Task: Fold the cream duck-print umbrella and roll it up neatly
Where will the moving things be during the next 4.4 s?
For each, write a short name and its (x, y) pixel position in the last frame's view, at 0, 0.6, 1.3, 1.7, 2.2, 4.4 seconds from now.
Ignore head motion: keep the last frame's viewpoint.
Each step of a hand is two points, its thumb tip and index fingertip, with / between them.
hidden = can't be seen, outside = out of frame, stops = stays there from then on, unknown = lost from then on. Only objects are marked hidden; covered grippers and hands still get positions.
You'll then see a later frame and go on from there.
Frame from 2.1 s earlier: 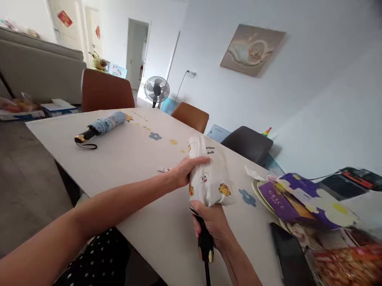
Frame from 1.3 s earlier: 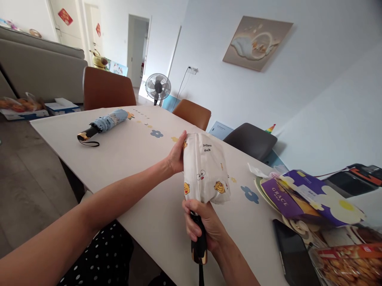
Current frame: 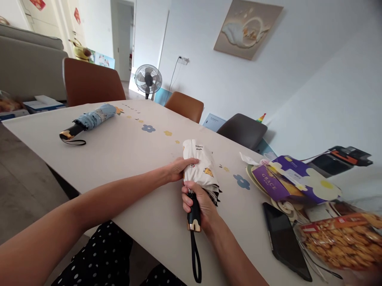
cream duck-print umbrella: (196, 173) (199, 177) (203, 180) (197, 172) (200, 174) (206, 174)
left hand: (202, 161)/(200, 164) (224, 183)/(232, 184) (233, 157)/(241, 159) (174, 148)/(178, 150) (162, 147)/(166, 149) (212, 151)/(208, 153)
right hand: (185, 181)/(186, 187) (189, 180)/(189, 185) (189, 180)/(189, 185) (189, 179)/(190, 183) (199, 172)/(193, 182) (194, 180)/(195, 194)

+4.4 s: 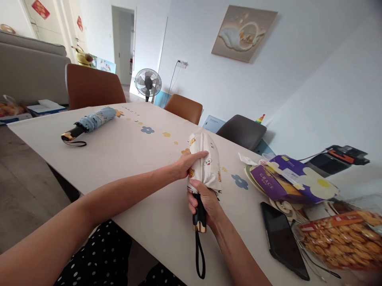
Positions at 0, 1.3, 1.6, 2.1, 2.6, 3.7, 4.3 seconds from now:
cream duck-print umbrella: (202, 173) (189, 174) (200, 173) (193, 171) (197, 160) (201, 163) (200, 159)
left hand: (208, 150)/(204, 153) (170, 137)/(171, 141) (197, 155)/(195, 157) (198, 160)/(199, 162) unknown
right hand: (191, 179)/(192, 193) (179, 186)/(181, 196) (187, 181)/(188, 190) (179, 180)/(177, 181) (184, 165)/(183, 169) (188, 166)/(187, 168) (192, 163)/(190, 166)

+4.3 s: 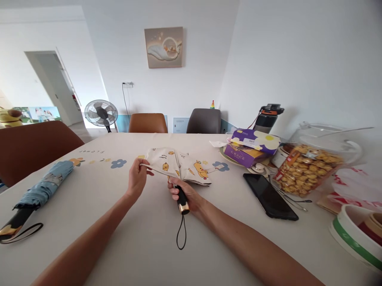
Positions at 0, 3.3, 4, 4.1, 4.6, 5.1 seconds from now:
left hand: (146, 166)/(148, 165) (164, 159)/(162, 161) (172, 158)/(179, 163) (172, 160)/(178, 165) (168, 158)/(162, 155) unknown
right hand: (171, 178)/(171, 181) (166, 182)/(167, 185) (161, 187)/(163, 189) (161, 186)/(163, 186) (164, 185)/(166, 187) (165, 187)/(167, 187)

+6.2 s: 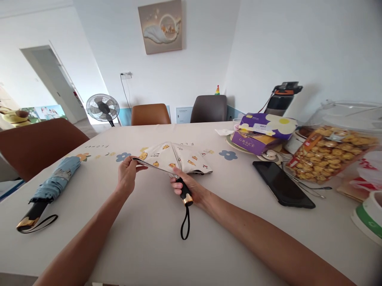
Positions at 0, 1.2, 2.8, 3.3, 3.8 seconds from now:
left hand: (139, 162)/(142, 160) (159, 159)/(159, 149) (171, 151)/(174, 154) (179, 155)/(178, 148) (205, 171)/(211, 166)
right hand: (173, 167)/(174, 174) (169, 179)/(174, 184) (163, 180)/(164, 181) (170, 173)/(172, 175) (169, 173)/(183, 166)

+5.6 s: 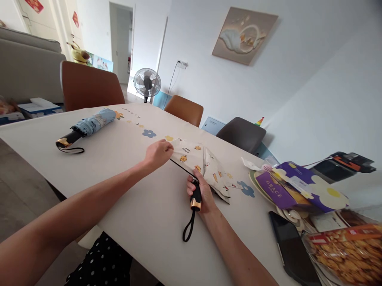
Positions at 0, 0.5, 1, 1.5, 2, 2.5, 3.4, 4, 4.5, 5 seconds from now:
cream duck-print umbrella: (199, 167) (198, 166) (201, 169) (202, 169) (196, 167) (204, 164) (202, 164) (191, 164) (200, 162) (190, 168)
left hand: (169, 150)/(173, 153) (170, 156)/(176, 155) (208, 159)/(200, 144) (207, 154)/(200, 150) (203, 147)/(203, 151) (194, 142)/(192, 152) (198, 163)/(193, 165) unknown
right hand: (194, 168)/(195, 176) (194, 172)/(194, 180) (189, 175)/(190, 186) (195, 173)/(194, 183) (190, 172)/(188, 189) (196, 172)/(197, 183) (197, 169)/(199, 185) (193, 175)/(181, 185) (194, 173)/(192, 178) (185, 179)/(178, 182)

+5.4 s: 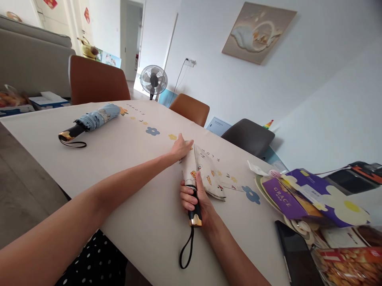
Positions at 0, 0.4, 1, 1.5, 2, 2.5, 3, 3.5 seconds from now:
cream duck-print umbrella: (193, 172) (195, 174) (205, 173) stops
left hand: (192, 140)/(185, 138) (190, 150)/(191, 151) (196, 157)/(194, 155) (198, 182)/(197, 187) (198, 181)/(192, 186) (197, 182)/(196, 185) (195, 183)/(193, 188) (195, 177)/(195, 179)
right hand: (199, 170)/(187, 183) (201, 171)/(188, 183) (206, 172)/(194, 182) (215, 174)/(196, 185) (214, 174)/(196, 187) (212, 173)/(197, 186) stops

